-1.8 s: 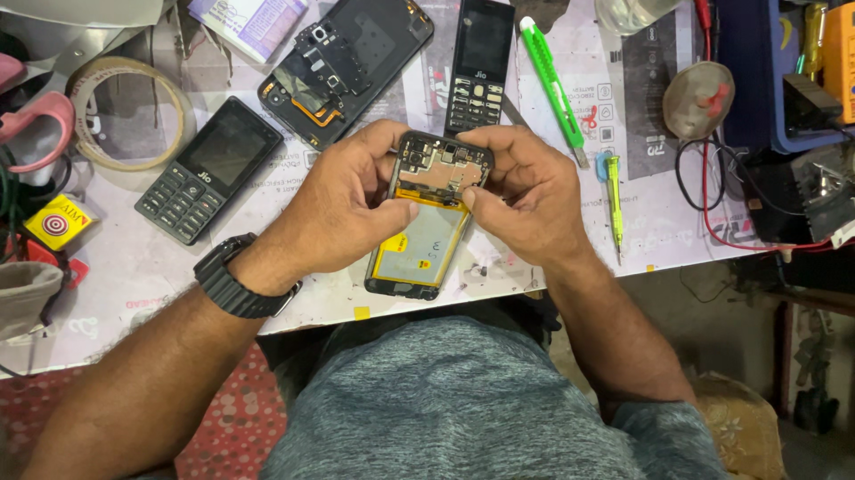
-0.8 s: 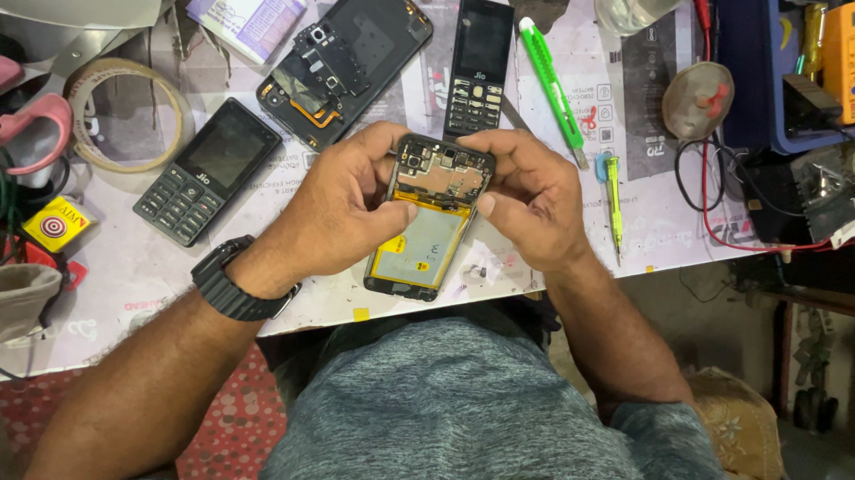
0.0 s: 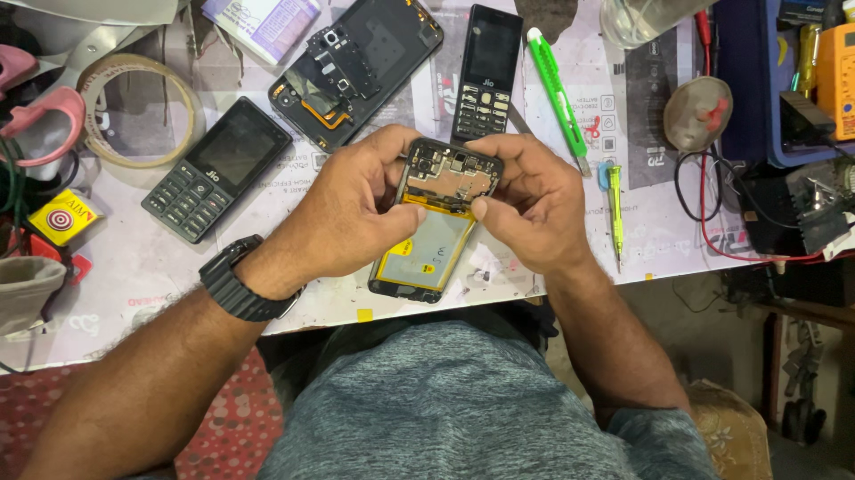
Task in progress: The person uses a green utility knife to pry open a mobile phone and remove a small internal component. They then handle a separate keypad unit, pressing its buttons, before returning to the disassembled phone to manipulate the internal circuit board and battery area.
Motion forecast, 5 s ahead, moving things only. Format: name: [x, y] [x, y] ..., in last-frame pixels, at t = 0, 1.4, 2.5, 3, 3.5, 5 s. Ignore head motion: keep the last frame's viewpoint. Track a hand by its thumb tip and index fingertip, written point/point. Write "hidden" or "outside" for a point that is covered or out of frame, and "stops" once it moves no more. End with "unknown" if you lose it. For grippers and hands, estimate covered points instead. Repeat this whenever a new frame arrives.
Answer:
left hand: [421, 213]/[439, 166] [425, 213]/[441, 163] [448, 194]/[430, 144] [450, 196]/[430, 141] [451, 198]/[427, 143] [431, 205]/[433, 139]
right hand: [479, 199]/[473, 149] [477, 199]/[472, 149] [471, 202]/[460, 148] [472, 205]/[460, 149] [460, 205]/[452, 151] [467, 215]/[453, 158]

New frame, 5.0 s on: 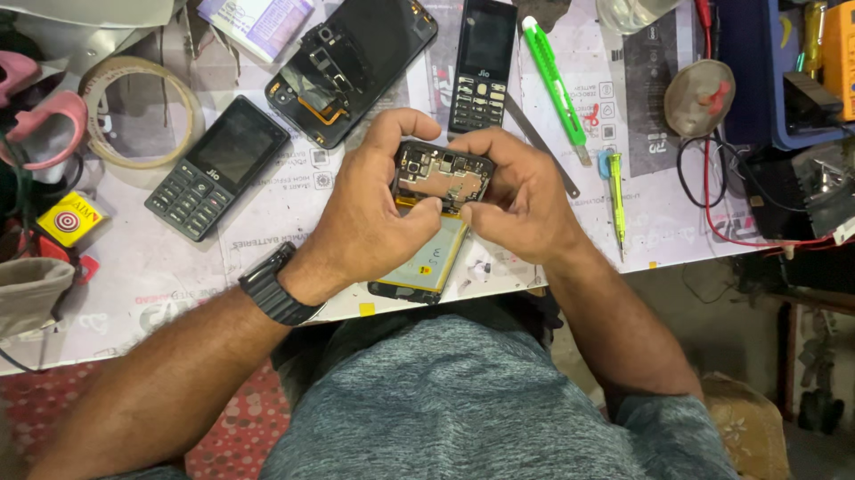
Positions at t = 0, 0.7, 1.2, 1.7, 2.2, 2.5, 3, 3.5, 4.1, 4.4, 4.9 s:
opened smartphone with exposed circuit board and battery: [430, 223] [431, 225] [431, 225] [431, 224] [427, 225] [429, 225] [433, 223] [443, 220] [450, 224] stops
left hand: [431, 200]/[431, 134] [440, 201]/[435, 141] [439, 198]/[432, 139] [440, 198]/[433, 142] [442, 199]/[434, 146] [438, 200]/[430, 143] [441, 197]/[429, 137] [409, 202]/[438, 132] [411, 206]/[441, 141] [417, 203]/[443, 143] [432, 197]/[440, 143]
right hand: [467, 209]/[452, 153] [457, 208]/[447, 157] [459, 208]/[449, 158] [457, 205]/[449, 158] [450, 205]/[440, 162] [461, 210]/[445, 161] [464, 205]/[450, 156] [472, 200]/[461, 155] [455, 195]/[459, 157] stops

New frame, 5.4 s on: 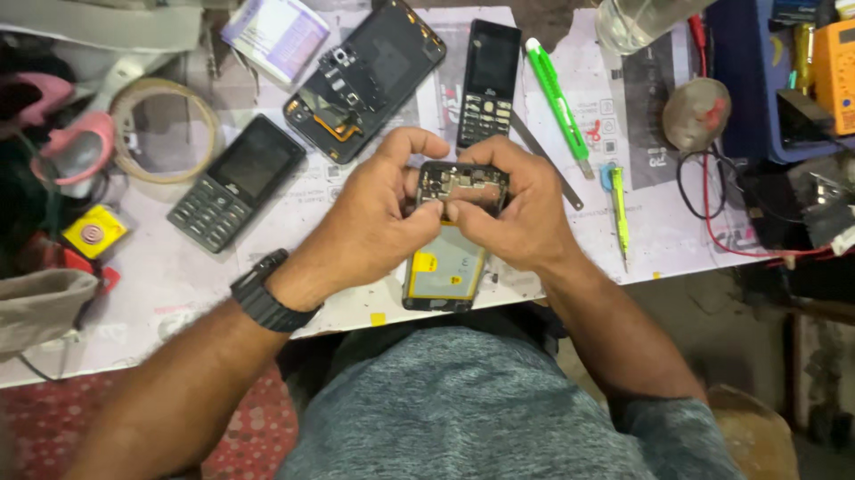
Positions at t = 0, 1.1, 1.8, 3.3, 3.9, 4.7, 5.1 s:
left hand: [440, 206]/[447, 153] [441, 213]/[442, 168] [442, 215]/[444, 165] [430, 214]/[447, 181] [434, 193]/[429, 193] stops
right hand: [460, 208]/[465, 177] [456, 211]/[456, 179] [459, 214]/[456, 172] [467, 223]/[455, 192] [463, 209]/[464, 163] [453, 191]/[454, 142] [455, 194]/[457, 143]

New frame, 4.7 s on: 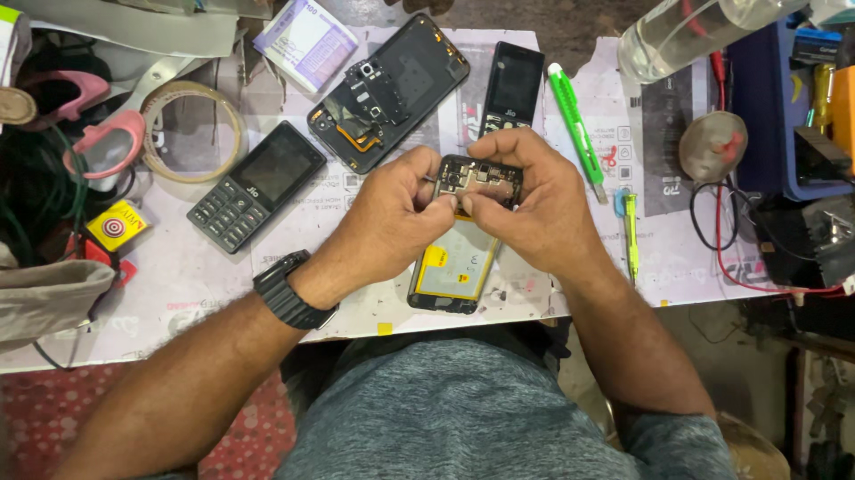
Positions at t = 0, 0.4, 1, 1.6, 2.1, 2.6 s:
left hand: [453, 203]/[442, 200] [448, 206]/[448, 197] [451, 206]/[452, 195] [452, 205]/[453, 193] [450, 210]/[458, 192] [437, 205]/[454, 185]
right hand: [468, 201]/[473, 153] [470, 204]/[475, 155] [468, 204]/[475, 156] [464, 210]/[470, 161] [473, 209]/[469, 163] [484, 218]/[464, 198]

